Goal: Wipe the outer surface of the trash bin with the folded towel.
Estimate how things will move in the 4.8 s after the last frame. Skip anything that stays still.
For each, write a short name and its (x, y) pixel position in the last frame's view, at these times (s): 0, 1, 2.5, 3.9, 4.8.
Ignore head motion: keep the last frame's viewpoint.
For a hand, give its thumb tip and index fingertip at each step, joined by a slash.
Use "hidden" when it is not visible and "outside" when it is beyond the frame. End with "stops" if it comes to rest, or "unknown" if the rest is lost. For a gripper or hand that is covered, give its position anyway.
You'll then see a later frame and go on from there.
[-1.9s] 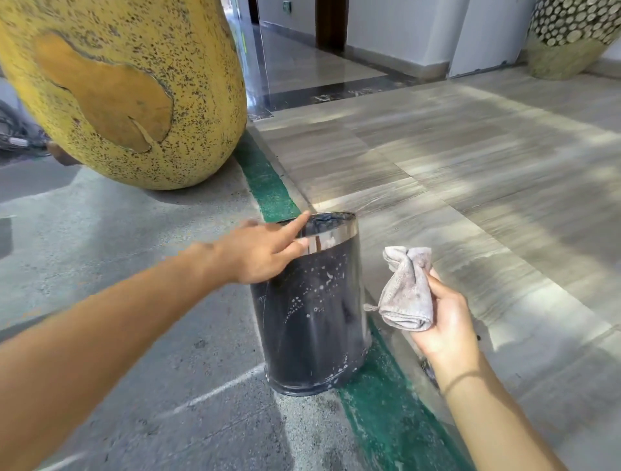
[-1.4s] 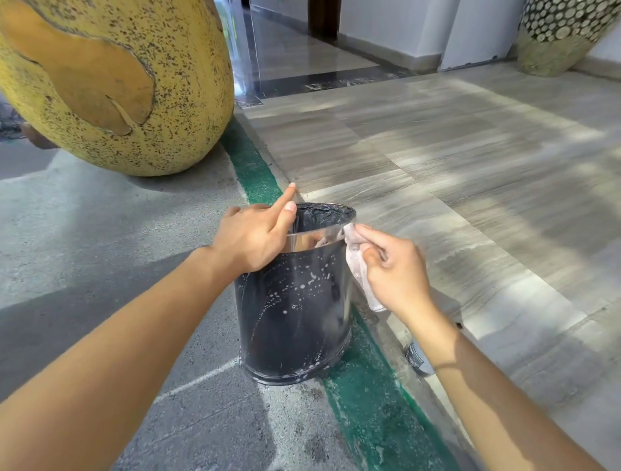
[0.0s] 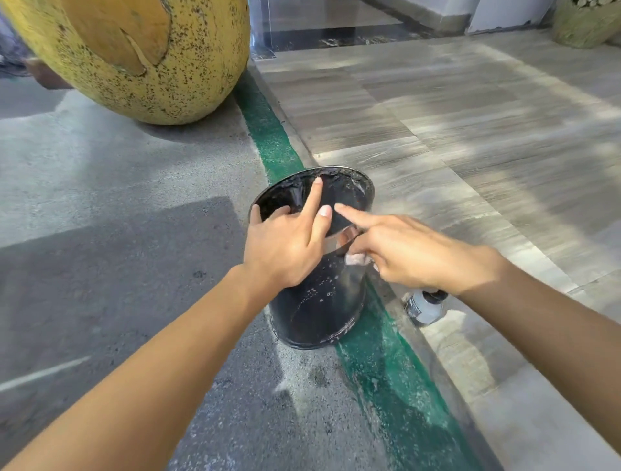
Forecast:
black trash bin with silver rim: (315, 267) (201, 326) (221, 241) (221, 227) (221, 239)
pale pinkish-grey towel: (357, 258) (274, 301) (278, 185) (262, 212) (241, 179)
left hand: (326, 209)/(318, 177) (162, 381)/(169, 363) (193, 158)/(215, 138) (176, 141)/(189, 125) (182, 157)/(200, 134)
right hand: (379, 251)/(349, 260) (311, 292)/(295, 303) (279, 164)/(267, 145) (270, 200)/(245, 187) (247, 150)/(221, 147)

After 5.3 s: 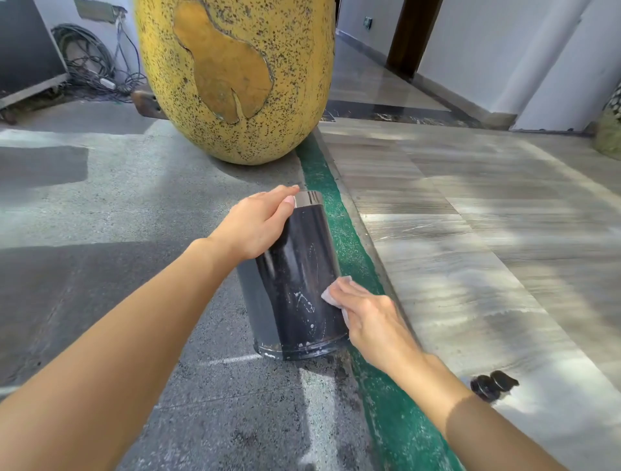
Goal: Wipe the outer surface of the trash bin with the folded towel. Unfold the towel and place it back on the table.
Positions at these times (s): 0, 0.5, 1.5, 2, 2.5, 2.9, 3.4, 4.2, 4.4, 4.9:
black trash bin with silver rim: (291, 277) (294, 287) (311, 281) (333, 292) (342, 285) (354, 289) (367, 303) stops
pale pinkish-grey towel: (338, 297) (362, 334) (368, 341) (378, 234) (386, 298) (398, 385) (438, 386) (415, 382) (477, 376) hidden
left hand: (289, 197)/(298, 184) (286, 208)/(297, 192) (324, 207)/(325, 193) (338, 218)/(346, 207) (359, 212)/(358, 219) (379, 222)/(376, 213) (418, 329)/(410, 279) (416, 317)/(416, 315) (440, 270)/(450, 266) unknown
right hand: (355, 307)/(329, 301) (378, 318)/(346, 296) (393, 365)/(357, 340) (397, 247)/(375, 227) (402, 322)/(380, 303) (416, 392)/(387, 376) (451, 363)/(456, 335) (420, 371)/(429, 297) (479, 363)/(460, 236) unknown

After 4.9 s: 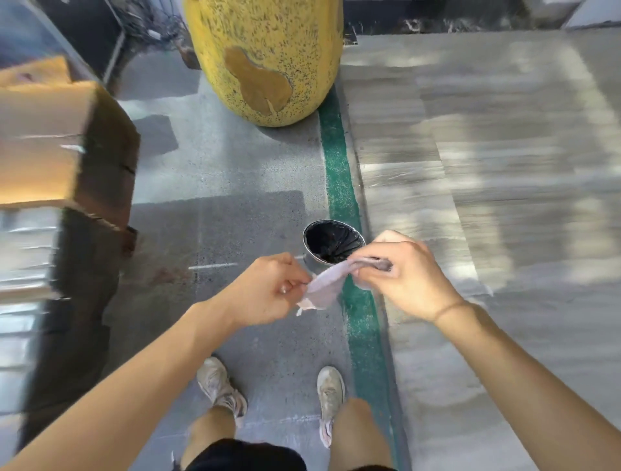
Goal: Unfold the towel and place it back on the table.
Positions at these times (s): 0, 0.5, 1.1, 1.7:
pale pinkish-grey towel: (332, 282) (388, 356) outside outside
left hand: (297, 290)/(307, 292) (384, 405)/(367, 357) outside outside
right hand: (358, 272)/(349, 263) (386, 379)/(365, 356) (73, 461)/(80, 454) outside

